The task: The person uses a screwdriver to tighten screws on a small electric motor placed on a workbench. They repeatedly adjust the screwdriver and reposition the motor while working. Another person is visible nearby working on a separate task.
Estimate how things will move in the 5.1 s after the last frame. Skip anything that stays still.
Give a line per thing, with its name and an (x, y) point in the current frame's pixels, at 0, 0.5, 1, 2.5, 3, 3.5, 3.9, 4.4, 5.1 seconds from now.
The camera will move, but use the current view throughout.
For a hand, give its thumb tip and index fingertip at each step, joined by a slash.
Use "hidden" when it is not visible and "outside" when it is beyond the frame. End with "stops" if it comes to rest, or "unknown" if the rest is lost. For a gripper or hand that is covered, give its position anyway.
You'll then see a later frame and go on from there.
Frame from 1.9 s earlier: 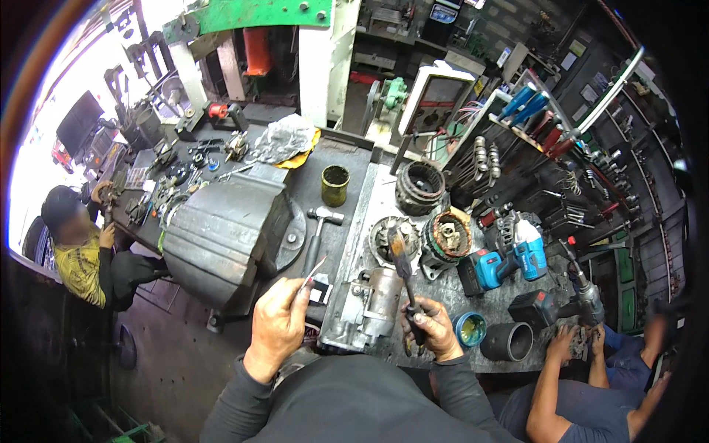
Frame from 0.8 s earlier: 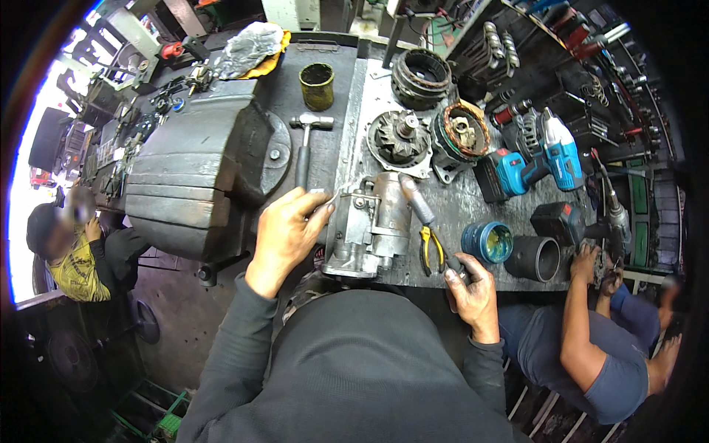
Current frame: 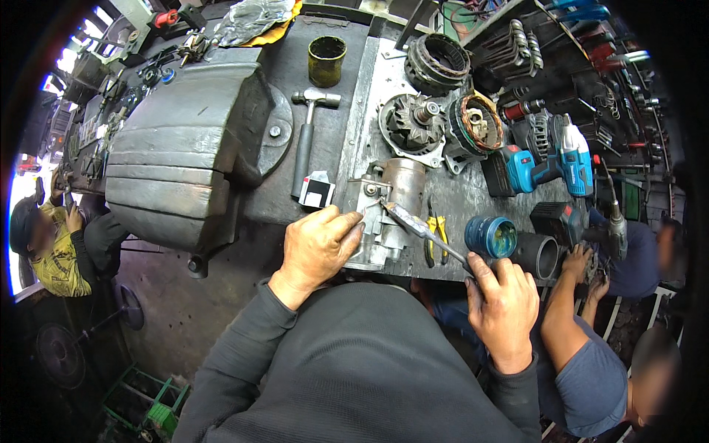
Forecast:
soldering iron with copper tip and black handle: (441, 244) (440, 247) (442, 245) (447, 229) (446, 228) (450, 214) (448, 223) (445, 237) (446, 231)
thin bent wire: (364, 210) (342, 208) (367, 211) (306, 154) stops
left hand: (360, 230)/(358, 215) (339, 223)/(337, 210) (360, 229)/(359, 215) (311, 187)/(316, 175) (321, 205)/(319, 197) (335, 216)/(334, 210) (335, 211)/(330, 206) (320, 206)/(313, 202) (330, 201)/(325, 199)
right hand: (474, 286)/(475, 257) (469, 290)/(472, 262) (473, 291)/(475, 261) (492, 269)/(485, 240) (492, 268)/(483, 233) (504, 244)/(489, 211) (497, 263)/(486, 228) (482, 283)/(478, 251) (496, 268)/(481, 241)

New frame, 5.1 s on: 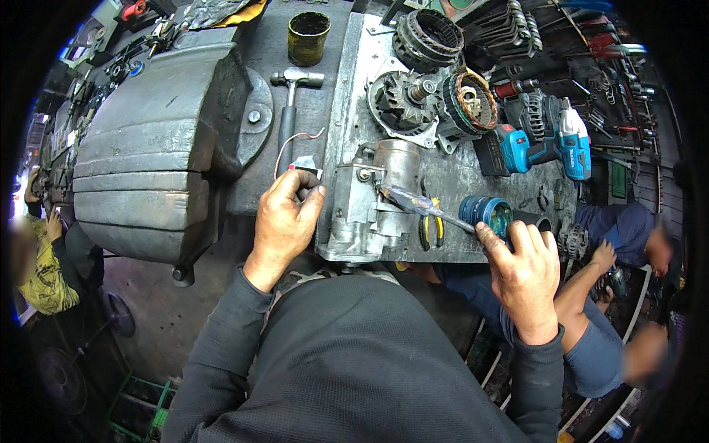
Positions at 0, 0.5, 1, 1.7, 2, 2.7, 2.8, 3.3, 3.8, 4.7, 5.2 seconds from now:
thin bent wire: (290, 138) (290, 138) (319, 134) (345, 202) (348, 201) (354, 198) (355, 198) (343, 198) (361, 200) stops
left hand: (319, 188)/(313, 187) (303, 144)/(305, 132) (308, 140)/(303, 138) (346, 206)/(335, 199) (349, 204)/(338, 200) (358, 201)/(344, 198) (358, 201)/(344, 197) (349, 199)/(340, 193) (361, 204)/(349, 204) stops

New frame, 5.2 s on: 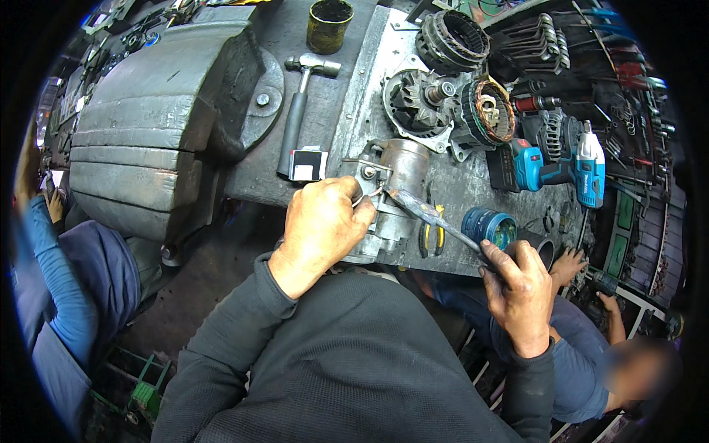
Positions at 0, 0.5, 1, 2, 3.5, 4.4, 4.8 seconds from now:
thin bent wire: (363, 198) (365, 200) (371, 198) (359, 218) stops
small piece of solder: hidden hidden hidden (313, 160) hidden hidden (330, 1)
left hand: (365, 201)/(350, 200) (367, 205)/(352, 202) (370, 212)/(356, 209) (311, 166)/(312, 151) (326, 9)/(317, 6) outside (325, 7)/outside

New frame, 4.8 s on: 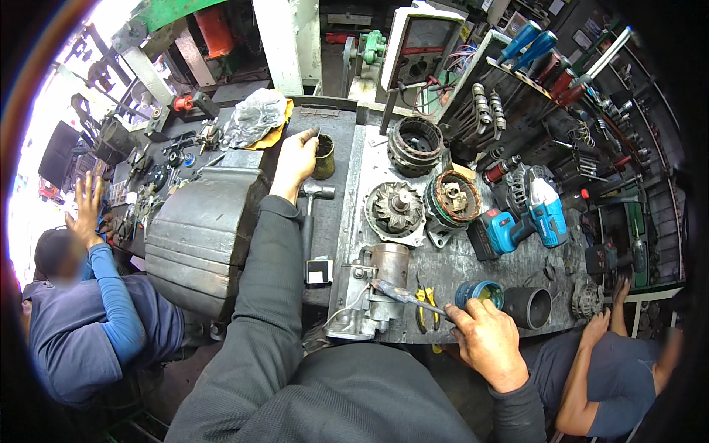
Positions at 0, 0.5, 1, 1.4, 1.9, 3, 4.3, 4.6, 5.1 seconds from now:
soldering iron with copper tip and black handle: (425, 306) (426, 305) (427, 306) (428, 304) (430, 301) (428, 296) stops
small piece of solder: (318, 132) hidden hidden hidden (347, 276) (357, 277) (368, 271) hidden hidden
left hand: (315, 139)/(316, 129) (312, 141)/(308, 141) (321, 142)/(316, 138) (334, 240)/(334, 239) (352, 277)/(344, 275) (355, 281)/(350, 275) (358, 283)/(358, 273) (352, 289)/(362, 282) (363, 281)/(360, 273)
right hand: (459, 328)/(452, 310) (460, 331)/(452, 311) (461, 331)/(452, 311) (462, 331)/(454, 307) (465, 331)/(458, 304) (466, 323)/(457, 298) (477, 308)/(462, 283) (472, 319)/(461, 292) (472, 318)/(461, 291)

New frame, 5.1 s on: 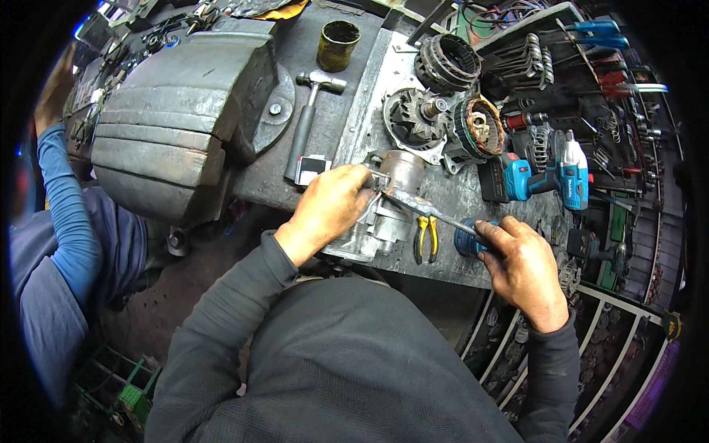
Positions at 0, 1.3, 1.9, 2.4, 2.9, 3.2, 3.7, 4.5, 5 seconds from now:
soldering iron with copper tip and black handle: (446, 218) (435, 198) (402, 276) (306, 319) (319, 334) (242, 344) (142, 341) (69, 290) (54, 234)
left hand: (366, 192)/(364, 181) (291, 268)/(283, 248) (230, 293)/(225, 271) (216, 326)/(208, 306) (220, 352)/(213, 330) (176, 371)/(165, 353) (143, 381)/(137, 372) (121, 361)/(126, 362) (101, 344)/(106, 344)
right hand: (487, 258)/(483, 225) (452, 246)/(426, 222) (404, 277)/(403, 242) (310, 360)/(310, 348) (320, 355)/(336, 345) (252, 360)/(262, 348) (150, 351)/(153, 340) (71, 296)/(75, 290) (53, 238)/(55, 239)

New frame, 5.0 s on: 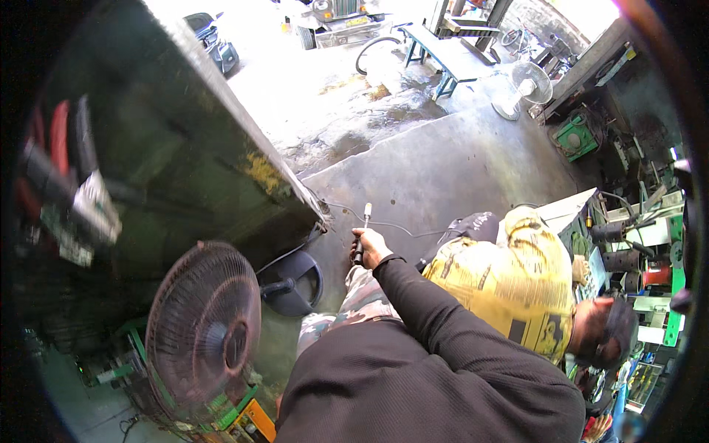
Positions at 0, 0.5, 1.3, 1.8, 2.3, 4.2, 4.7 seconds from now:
soldering iron with copper tip and black handle: (363, 230) (416, 188) (465, 155) (499, 135) (519, 96) (541, 57) (554, 58)
left hand: (288, 387)/(286, 385) (278, 341)/(280, 341) (323, 220)/(320, 223) (374, 114)/(372, 119) (416, 76)/(412, 80) (530, 40)/(528, 44) (550, 50)/(548, 55)
right hand: (353, 228)/(355, 235) (406, 182)/(408, 189) (459, 151)/(459, 155) (492, 135)/(493, 141) (516, 95)/(518, 103) (536, 54)/(536, 55) (550, 54)/(549, 56)

